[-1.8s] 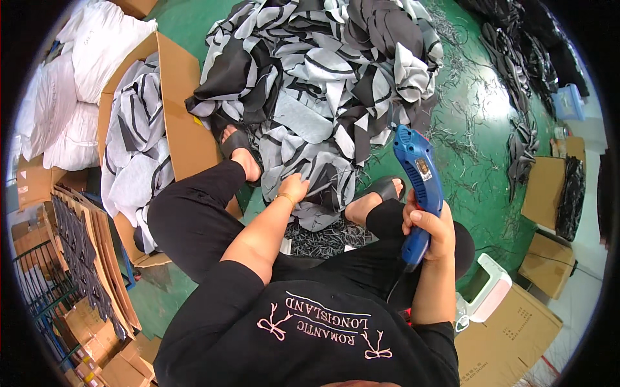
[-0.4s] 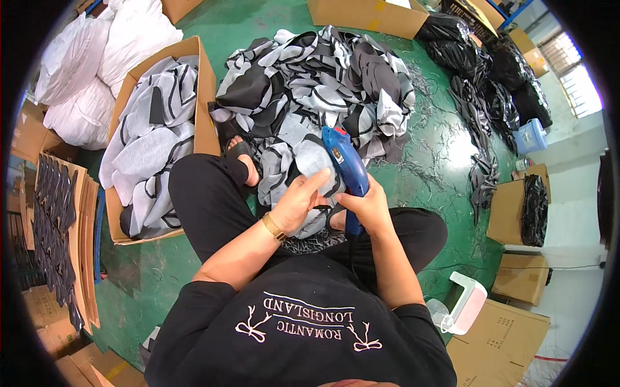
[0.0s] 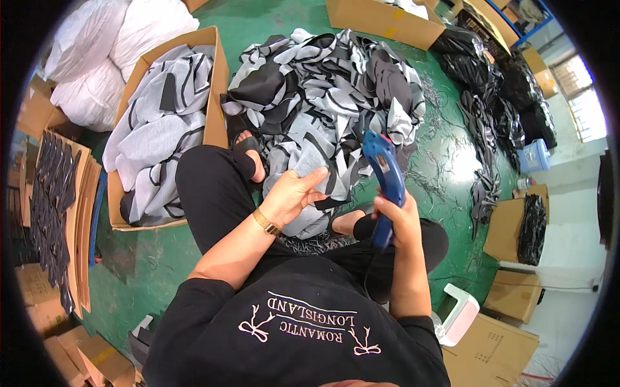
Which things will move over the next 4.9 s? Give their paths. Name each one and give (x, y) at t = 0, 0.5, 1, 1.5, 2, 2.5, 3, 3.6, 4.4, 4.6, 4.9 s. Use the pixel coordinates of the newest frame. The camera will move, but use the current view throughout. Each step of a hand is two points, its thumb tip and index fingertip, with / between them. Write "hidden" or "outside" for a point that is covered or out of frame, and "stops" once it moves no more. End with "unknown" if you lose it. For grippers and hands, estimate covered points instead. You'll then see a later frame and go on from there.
blue electric scissors: (387, 177) (371, 217) (371, 213) (388, 178) (373, 184) (371, 219) (371, 218) (374, 216) (368, 169) (386, 190) (376, 223)
gray fabric piece with black trim: (315, 169) (309, 163) (311, 163) (325, 177) (328, 188) (310, 166) (309, 164) (316, 175) (335, 197) (325, 194) (321, 193)
left hand: (322, 172)/(327, 170) (326, 167)/(330, 169) (330, 172)/(334, 175) (335, 195)/(339, 194) (333, 179)/(337, 170) (322, 167)/(317, 156) (322, 172)/(322, 163) (325, 184)/(329, 172) (346, 187)/(352, 174) (337, 170)/(341, 157) (333, 163)/(342, 150)
right hand: (376, 203)/(378, 191) (365, 243)/(368, 230) (368, 242)/(368, 228) (376, 210)/(378, 196) (365, 214)/(368, 198) (369, 247)/(368, 235) (370, 246)/(368, 234) (372, 244)/(369, 233) (357, 204)/(364, 189) (384, 222)/(377, 211) (382, 252)/(370, 241)

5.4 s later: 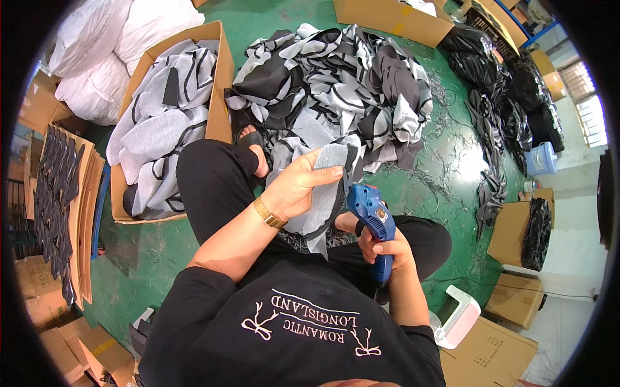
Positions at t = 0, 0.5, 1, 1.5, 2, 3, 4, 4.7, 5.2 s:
blue electric scissors: (377, 217) (385, 206) (377, 215) (379, 207) (385, 213) (379, 213) (374, 208) (379, 206) (372, 172)
gray fabric piece with black trim: (323, 193) (324, 189) (320, 190) (321, 178) (322, 180) (320, 182) (320, 184) (319, 186) (331, 185)
left hand: (339, 170)/(348, 153) (334, 165)/(342, 153) (336, 162)/(339, 147) (343, 178)/(350, 157) (331, 156)/(337, 154) (333, 164)/(335, 155) (321, 195)/(312, 184) (314, 203)/(310, 193) (341, 189)/(342, 191)
right hand: (380, 251)/(368, 239) (387, 239)/(377, 229) (383, 248)/(372, 238) (383, 241)/(372, 232) (379, 242)/(381, 227) (377, 242)/(378, 224) (376, 239)/(374, 224) (379, 233)/(384, 215) (357, 209)/(367, 189)

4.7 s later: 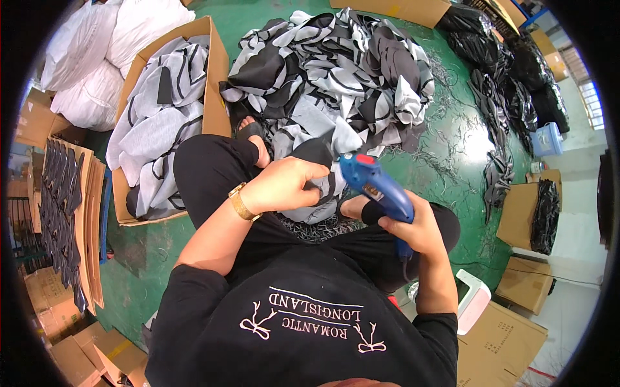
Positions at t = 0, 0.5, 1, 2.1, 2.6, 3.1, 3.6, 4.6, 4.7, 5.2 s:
blue electric scissors: (382, 192) (373, 157) (377, 168) (386, 198) (378, 156) (391, 188) (384, 211) (387, 163) (377, 148) (377, 166)
gray fabric piece with black trim: (318, 174) (331, 172) (329, 174) (314, 169) (336, 177) (326, 177) (320, 172) (332, 172) (337, 176) (334, 183)
left hand: (314, 192)/(310, 181) (341, 175)/(343, 178) (333, 151)/(342, 150) (329, 165)/(334, 150) (342, 192)/(350, 180) (329, 155)/(335, 149) (329, 156)/(333, 149) (343, 182)/(347, 171) (348, 189)/(353, 175) (338, 167)/(344, 157)
right hand: (383, 220)/(388, 200) (359, 196)/(368, 174) (370, 200)/(375, 181) (387, 233)/(384, 219) (367, 192)/(374, 176) (386, 218)/(385, 204) (382, 241)/(382, 225) (374, 197)/(380, 181) (363, 186)/(373, 170) (373, 201)/(372, 187)

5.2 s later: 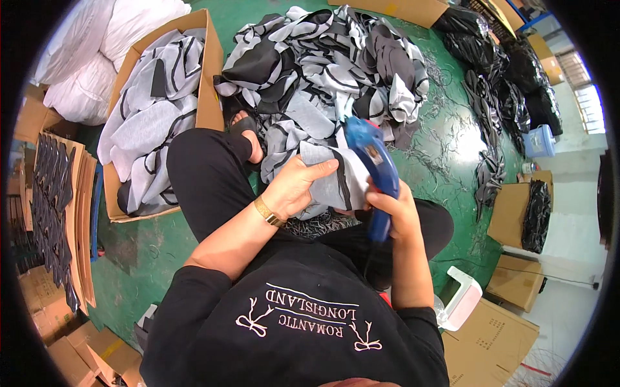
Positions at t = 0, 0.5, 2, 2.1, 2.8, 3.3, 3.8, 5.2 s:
blue electric scissors: (375, 163) (379, 218) (384, 190) (380, 202) (379, 202) (377, 204) (395, 172) (403, 158)
gray fabric piece with black trim: (331, 179) (330, 165) (320, 174) (315, 173) (317, 181) (317, 191) (311, 189) (157, 80)
left hand: (335, 163)/(342, 153) (329, 158)/(336, 146) (325, 157)/(331, 150) (323, 155)/(327, 148) (329, 167)/(331, 156) (322, 182)/(330, 168) (316, 177)/(324, 159) (301, 165)/(291, 172)
right hand: (371, 198)/(369, 184) (386, 249)/(377, 239) (379, 220)/(378, 204) (377, 233)/(377, 217) (378, 234)/(375, 220) (381, 237)/(375, 223) (393, 206)/(385, 192) (404, 180)/(398, 171)

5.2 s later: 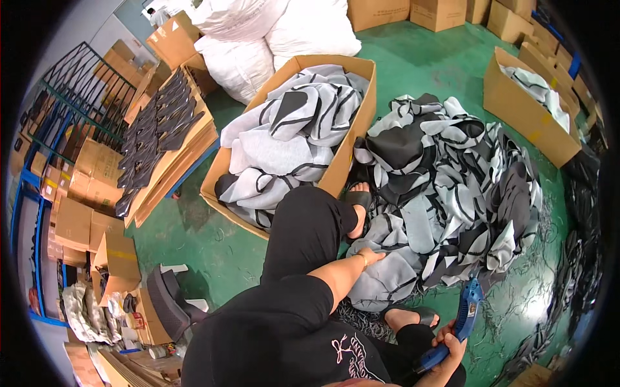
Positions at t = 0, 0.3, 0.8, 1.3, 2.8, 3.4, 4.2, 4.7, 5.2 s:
blue electric scissors: (465, 317) (463, 315) (446, 304) (445, 319) (415, 344) (429, 310) (409, 348) (412, 349) (415, 348)
gray fabric piece with black trim: (386, 271) (393, 279) (420, 288) (419, 295) (389, 279) (391, 298) (387, 281) (389, 285) (390, 293)
left hand: (388, 261)/(376, 260) (407, 273)/(406, 275) (428, 313)/(435, 313) (416, 309)/(425, 314) (396, 296)/(402, 293) (404, 305)/(411, 296) (403, 276)/(408, 269) (403, 292)/(409, 285) (400, 309)/(402, 304)
right hand: (451, 338)/(454, 325) (448, 333)/(452, 321) (423, 320)/(436, 309) (419, 336)/(435, 320) (392, 366)/(401, 352) (401, 332)/(422, 321) (386, 369)/(396, 358) (389, 372)/(400, 359) (394, 370)/(406, 355)

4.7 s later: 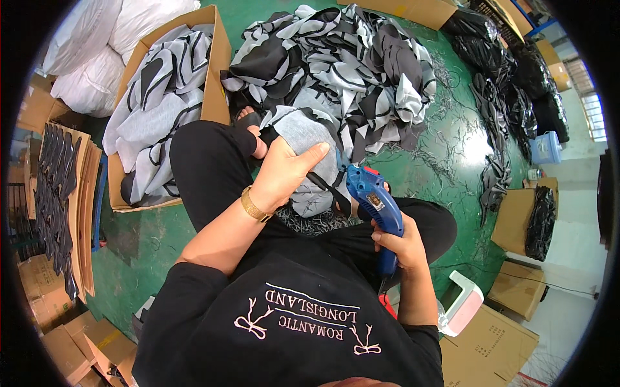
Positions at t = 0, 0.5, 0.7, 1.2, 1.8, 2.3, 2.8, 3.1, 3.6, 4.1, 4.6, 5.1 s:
blue electric scissors: (379, 204) (380, 200) (389, 180) (388, 195) (382, 203) (384, 191) (372, 148) (378, 160) (380, 200) (377, 197) (389, 182) (378, 204)
gray fabric piece with black trim: (308, 150) (315, 157) (321, 163) (324, 159) (317, 153) (324, 154) (339, 179) (328, 172) (317, 168) (322, 162) (322, 166) (319, 166)
left hand: (326, 147)/(328, 139) (334, 164)/(333, 161) (339, 168)/(340, 167) (330, 141)/(335, 135) (330, 144)/(332, 134) (338, 161)/(338, 150) (349, 167)/(357, 162) (337, 146)/(343, 139) (330, 141)/(338, 131) (335, 148)/(340, 133) (334, 149)/(336, 136) (336, 150)/(339, 127)
right hand: (375, 237)/(375, 221) (378, 232)/(377, 214) (379, 216)/(380, 200) (382, 227)/(383, 211) (381, 236)/(380, 218) (381, 226)/(382, 206) (357, 186)/(371, 166) (373, 195)/(371, 182) (385, 233)/(378, 220) (381, 232)/(370, 219) (391, 217)/(381, 210) (383, 239)/(374, 227)

